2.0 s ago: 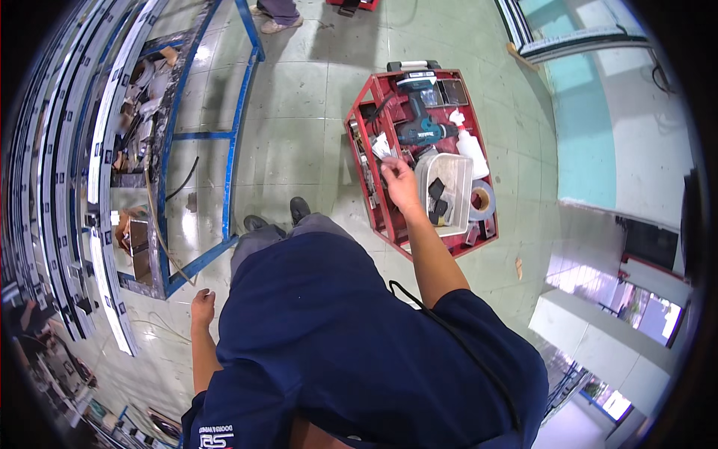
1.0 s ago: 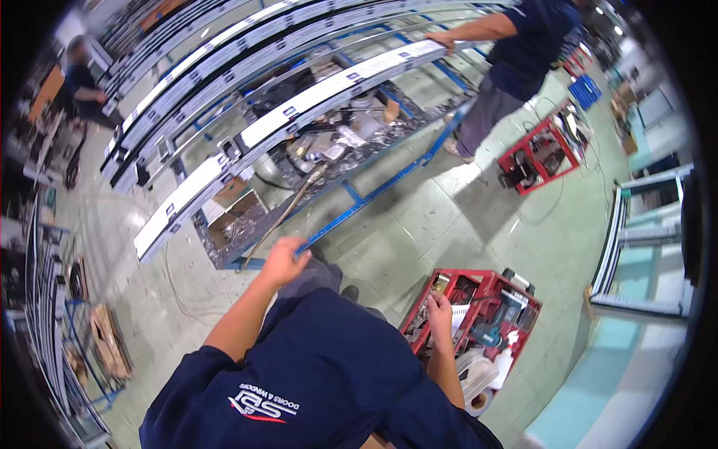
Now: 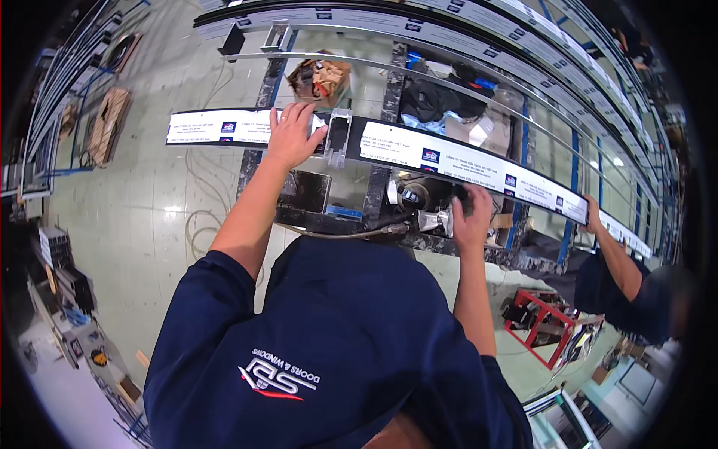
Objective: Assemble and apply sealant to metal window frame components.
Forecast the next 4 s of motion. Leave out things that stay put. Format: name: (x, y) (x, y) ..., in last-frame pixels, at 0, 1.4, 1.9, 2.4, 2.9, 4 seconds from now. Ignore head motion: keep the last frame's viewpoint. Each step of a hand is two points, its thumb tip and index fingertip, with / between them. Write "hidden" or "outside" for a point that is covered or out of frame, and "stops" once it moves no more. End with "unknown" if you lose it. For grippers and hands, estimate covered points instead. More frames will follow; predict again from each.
left hand: (324, 126)/(311, 105) (328, 157)/(320, 106) (320, 153)/(318, 106) (376, 190)/(402, 152) (343, 336)/(441, 322) (384, 294)/(453, 281)
right hand: (456, 201)/(465, 187) (430, 146)/(452, 132) (408, 205)/(434, 192) (450, 146)/(480, 151) (428, 133)/(466, 140) unknown

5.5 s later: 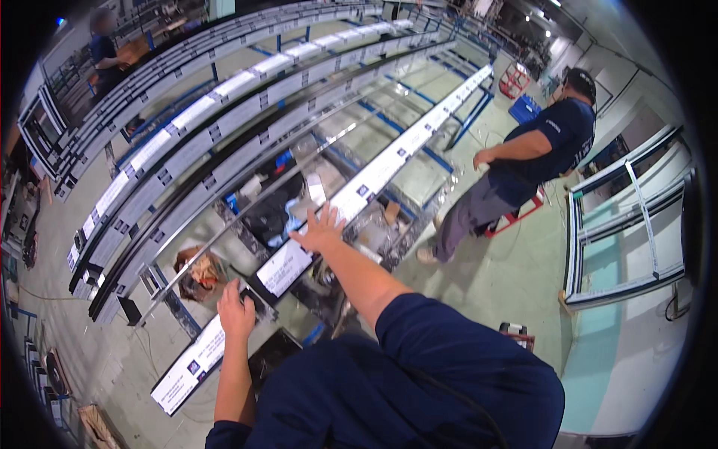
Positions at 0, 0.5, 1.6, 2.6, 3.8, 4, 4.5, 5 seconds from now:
short hollow aluminium profile piece: hidden hidden hidden (322, 325) (262, 298) (270, 309) stops
left hand: (247, 299)/(237, 280) (248, 300)/(238, 280) (241, 300)/(234, 279) (316, 364)/(294, 324) (269, 329)/(258, 315) (250, 332)/(254, 319) (260, 311)/(232, 278) (292, 344)/(234, 299)
right hand: (291, 235)/(313, 209) (291, 236)/(313, 210) (501, 230)/(470, 213) (328, 319)/(325, 313) (255, 279)/(259, 279) (279, 286)/(275, 289) (287, 318)/(278, 313) (283, 318)/(276, 310)

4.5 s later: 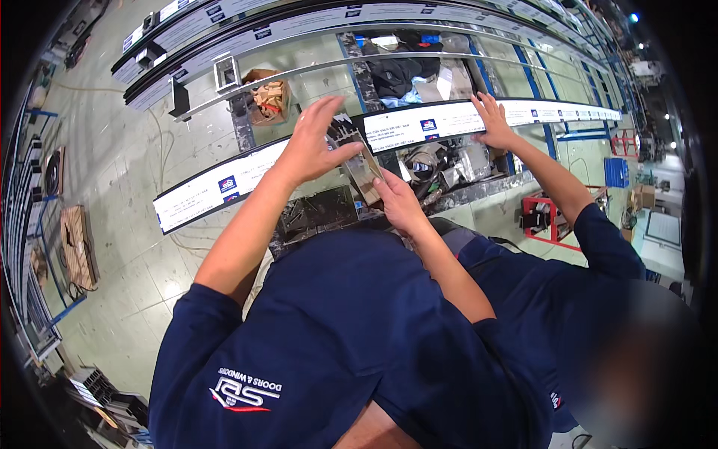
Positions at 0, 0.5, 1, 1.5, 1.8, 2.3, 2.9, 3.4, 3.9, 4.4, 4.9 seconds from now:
short hollow aluminium profile piece: (358, 161) (354, 159) (355, 157) (356, 159) (357, 159) (356, 157) (355, 156) (347, 146) (340, 145) stops
left hand: (359, 155)/(348, 105) (359, 209)/(329, 128) (360, 210)/(330, 130) (363, 207)/(332, 128) (363, 208)/(332, 130) (362, 205)/(332, 130) (360, 201)/(331, 129) (380, 177)/(325, 139) (361, 163)/(316, 138) stops
right hand: (373, 180)/(363, 169) (366, 177)/(360, 165) (369, 173)/(364, 163) (370, 176)/(364, 164) (371, 176)/(365, 164) (369, 176)/(364, 164) (362, 147)/(361, 141) (356, 148)/(353, 141) (356, 127)/(352, 115) (355, 125)/(353, 116) (350, 128)/(348, 115)

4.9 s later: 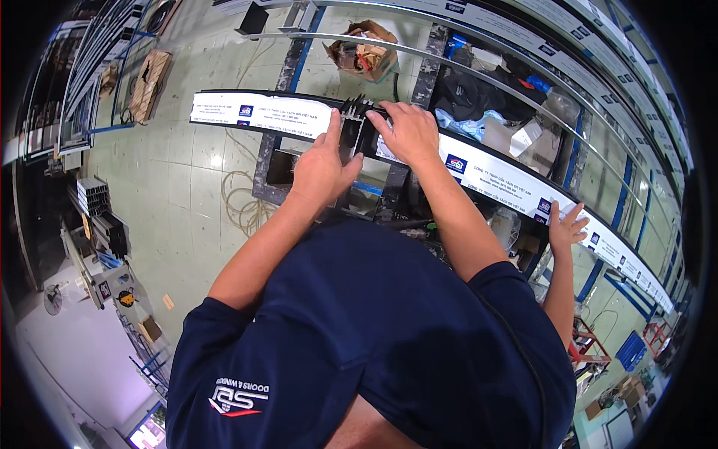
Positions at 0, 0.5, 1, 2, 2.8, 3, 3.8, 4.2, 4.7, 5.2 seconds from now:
left hand: (361, 159)/(329, 109) (361, 170)/(324, 147) (359, 169)/(331, 163) (360, 170)/(332, 164) (365, 167)/(329, 147) (367, 167)/(324, 127) (351, 189)/(327, 166) (336, 167)/(321, 142) (350, 98)/(333, 71) (328, 113)/(345, 97)
right hand: (370, 116)/(387, 104) (358, 120)/(373, 91) (360, 118)/(374, 92) (361, 116)/(375, 98) (365, 111)/(380, 93) (366, 108)/(381, 96) (412, 94)/(412, 81) (443, 119)/(453, 116) (449, 119)/(452, 125) (451, 121)/(452, 128)

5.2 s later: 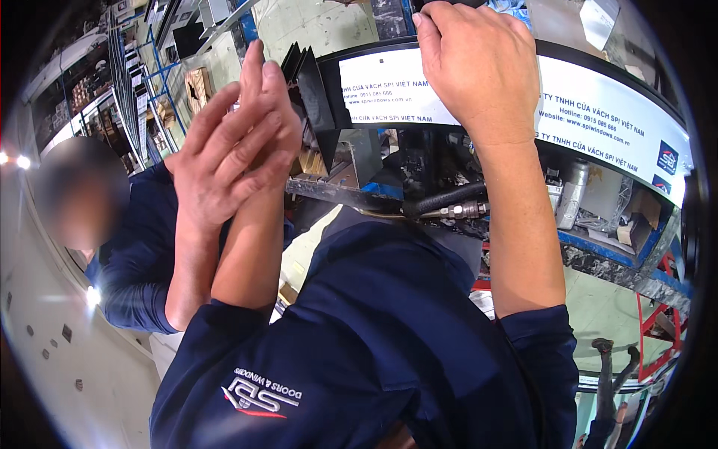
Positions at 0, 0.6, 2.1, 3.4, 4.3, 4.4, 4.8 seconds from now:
left hand: (224, 131)/(244, 88) (324, 134)/(285, 102) (410, 339)/(408, 337) (560, 314)/(568, 315) (622, 298)/(625, 294) (601, 300)/(603, 299) (551, 344)/(551, 337)
right hand: (428, 17)/(446, 27) (427, 16)/(445, 25) (361, 267)/(364, 257) (402, 259)/(403, 252) (489, 313)/(486, 303) (477, 302)/(474, 292) (465, 276)/(465, 260)

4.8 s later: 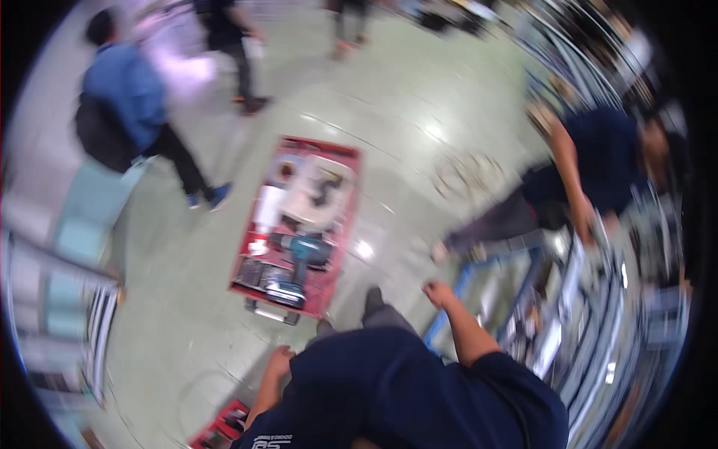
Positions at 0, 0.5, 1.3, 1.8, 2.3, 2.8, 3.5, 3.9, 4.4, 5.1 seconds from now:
left hand: (295, 351)/(292, 346) (432, 392)/(455, 373) (434, 284)/(428, 270) (407, 276)/(394, 270) (417, 266)/(416, 260) (415, 285)/(412, 279) (407, 286)/(403, 279) stops
right hand: (418, 288)/(422, 289) (409, 320)/(414, 316) (552, 333)/(563, 336) stops

